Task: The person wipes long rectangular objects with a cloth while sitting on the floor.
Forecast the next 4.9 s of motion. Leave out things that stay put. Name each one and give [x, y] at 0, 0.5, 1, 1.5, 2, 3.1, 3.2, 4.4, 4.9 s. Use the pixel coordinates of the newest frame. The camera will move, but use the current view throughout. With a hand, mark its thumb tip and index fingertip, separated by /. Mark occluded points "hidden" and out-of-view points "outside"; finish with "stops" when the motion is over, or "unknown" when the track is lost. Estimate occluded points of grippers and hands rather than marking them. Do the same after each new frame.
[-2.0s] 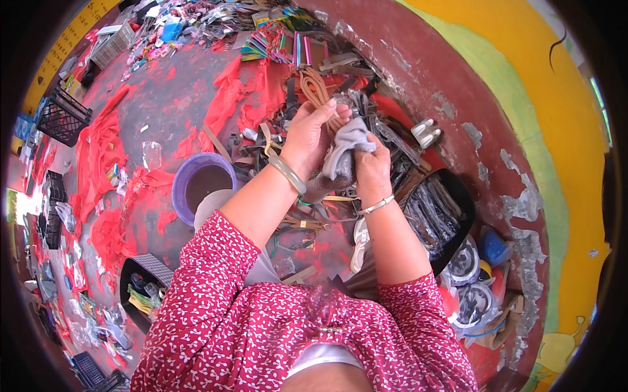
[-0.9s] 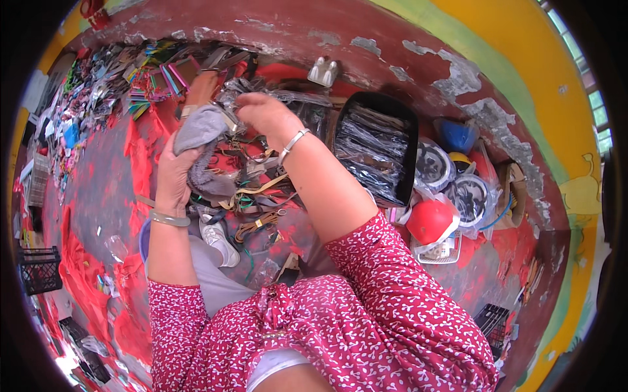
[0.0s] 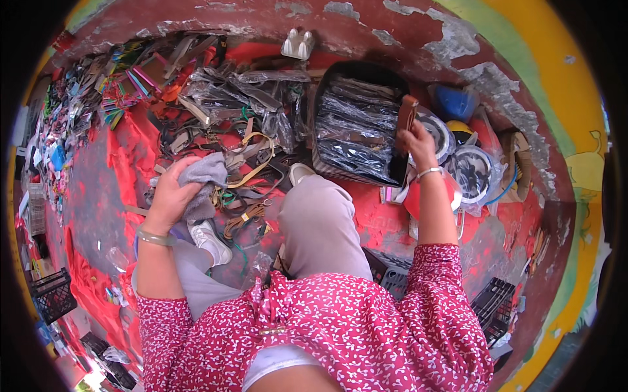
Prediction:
grey cloth: [203, 180] [213, 169] [212, 167] [215, 163] [222, 163] [270, 121] [269, 125] [255, 141] [282, 152]
coiled brown belt: [406, 118] [364, 103] [363, 86] [347, 93] stops
yellow strap: [253, 167] [253, 167] [253, 167] [253, 167] [253, 167] [253, 167] [211, 188] [143, 168] [133, 177]
left hand: [199, 184]/[201, 162] [205, 183]/[208, 159] [206, 182]/[208, 157] [212, 180]/[206, 149] [219, 197]/[206, 157] [221, 216]/[216, 195] [222, 212]/[218, 188] [121, 149]/[117, 148] [246, 168]/[243, 157]
right hand: [401, 132]/[401, 124] [373, 111]/[371, 108] [363, 102]/[363, 96] [261, 163]/[256, 160] [203, 204]/[198, 203] [262, 73]/[245, 82] [262, 76]/[245, 86] [247, 94]/[229, 103] [264, 129]/[266, 119]

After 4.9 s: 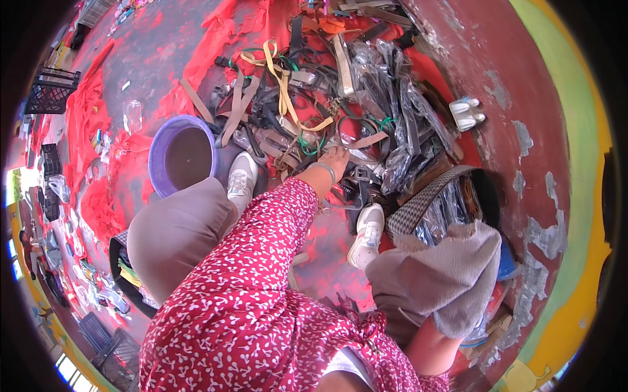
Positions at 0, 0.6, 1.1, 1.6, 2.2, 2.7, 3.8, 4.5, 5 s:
grey cloth: [453, 274] [458, 282] [472, 234] [396, 240] [434, 223] [455, 222] [496, 215] [505, 243] [464, 236]
beige belt in clear plastic wrap: [351, 156] [333, 121] [347, 363] outside [418, 371] [448, 347] [407, 356] [408, 352] [444, 370]
left hand: [340, 164]/[346, 150] [328, 106]/[319, 88] [305, 53]/[325, 19] [350, 129]/[352, 88] [371, 184]/[368, 151] [384, 222]/[384, 206] [410, 269]/[421, 222] [389, 264]/[400, 227] [400, 216]/[401, 188]
right hand: [461, 242]/[462, 226] [493, 246]/[484, 244] [463, 192]/[461, 187] [422, 149]/[358, 146] [502, 133]/[430, 87] [487, 167]/[470, 135] [544, 171]/[521, 153] [560, 174]/[529, 175] [511, 144]/[485, 136]

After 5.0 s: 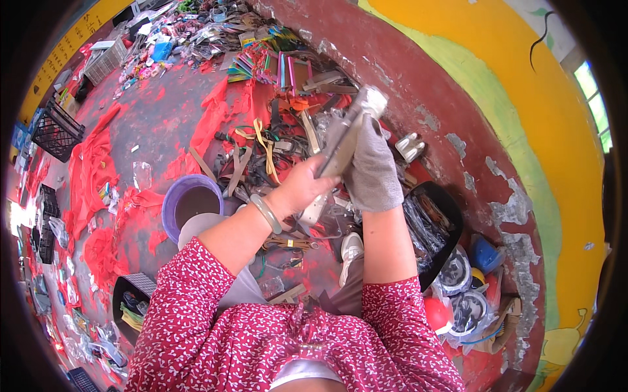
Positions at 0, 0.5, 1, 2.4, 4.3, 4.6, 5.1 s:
grey cloth: [372, 170] [350, 172] [344, 177] [339, 200] [370, 178] [377, 170] [396, 178]
beige belt in clear plastic wrap: [339, 154] [340, 150] [324, 152] [313, 170] [321, 159] [335, 198] [340, 187]
left hand: [339, 178]/[339, 168] [327, 183]/[330, 178] [309, 123]/[317, 126] [323, 132]/[336, 141] [333, 154]/[337, 142] [359, 191]/[363, 175] [351, 193]/[353, 175]
right hand: [368, 117]/[357, 120] [327, 137]/[322, 140] [310, 150]/[307, 145] [301, 173]/[304, 180] [379, 127]/[341, 130] [390, 132]/[366, 130] [402, 130]/[383, 131]

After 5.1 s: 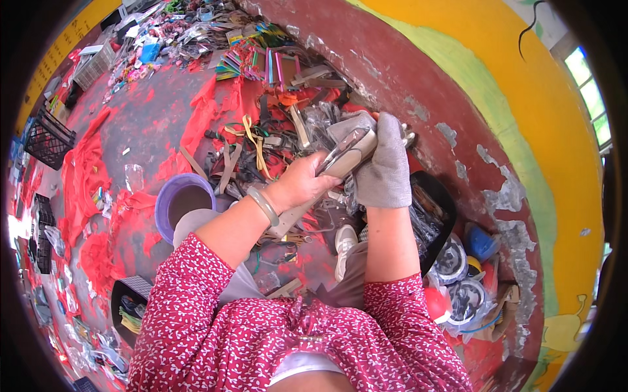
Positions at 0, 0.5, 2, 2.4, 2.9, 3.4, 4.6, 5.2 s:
grey cloth: [384, 165] [385, 164] [379, 155] [353, 167] [370, 165] [376, 156] [360, 162] [312, 183]
beige belt in clear plastic wrap: [329, 176] [318, 194] [318, 143] [325, 149] [331, 151] [338, 170] [322, 154] [281, 137]
left hand: [340, 182]/[342, 165] [337, 194]/[344, 180] [324, 150]/[325, 138] [329, 144]/[338, 142] [332, 151]/[338, 149] [346, 174]/[346, 174] [329, 143]/[335, 144] [268, 106]/[278, 106]
right hand: [388, 117]/[369, 118] [370, 129]/[359, 137] [372, 134]/[378, 135] [335, 138]/[336, 127] [364, 117]/[350, 113] [357, 123]/[362, 119] [329, 134]/[329, 127] [274, 166]/[268, 159]

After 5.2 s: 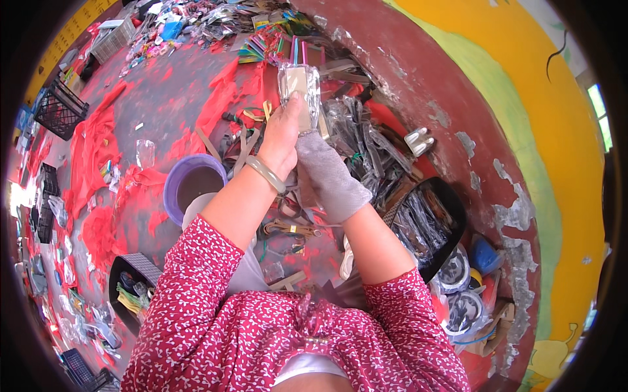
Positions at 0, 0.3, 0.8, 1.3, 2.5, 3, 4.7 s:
grey cloth: [332, 178] [328, 184] [346, 176] [370, 167] [392, 164] [341, 181] [403, 157]
beige belt in clear plastic wrap: [304, 127] [271, 110] [295, 112] [304, 112] [313, 123] [295, 121] [346, 148]
left hand: [294, 94]/[304, 96] [254, 78]/[268, 75] [291, 90]/[300, 87] [300, 92]/[312, 96] [298, 95]/[311, 110] [283, 93]/[302, 103] [352, 148]/[353, 147]
right hand: [294, 156]/[289, 148] [292, 164]/[286, 172] [315, 150]/[316, 144] [340, 134]/[339, 124] [407, 116]/[385, 119] [323, 159]/[321, 152] [372, 137]/[382, 139]

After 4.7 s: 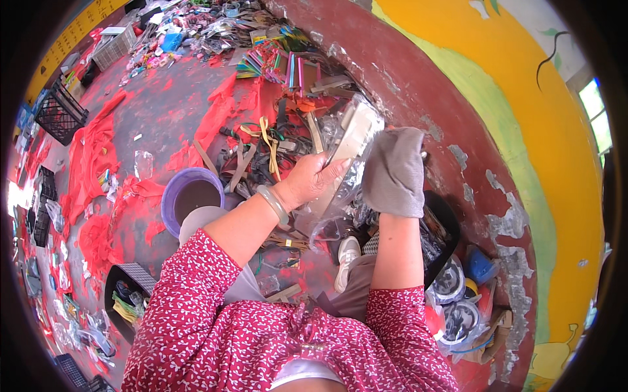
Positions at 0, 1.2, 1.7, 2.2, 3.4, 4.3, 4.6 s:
grey cloth: [395, 172] [380, 183] [370, 175] [369, 186] [399, 182] [404, 177] [378, 174]
beige belt in clear plastic wrap: [341, 165] [339, 114] [315, 131] [343, 149] [341, 190] [338, 183] [339, 205]
left hand: [346, 165]/[348, 164] [309, 121]/[318, 131] [321, 135]/[323, 121] [347, 163]/[350, 144] [348, 192]/[353, 181] [344, 186]/[350, 170] [356, 191]/[362, 178]
right hand: [365, 154]/[376, 156] [363, 157]/[380, 140] [356, 147]/[356, 147] [350, 165]/[357, 155] [392, 144]/[383, 147] [393, 147]/[390, 140] [371, 142]/[369, 140]

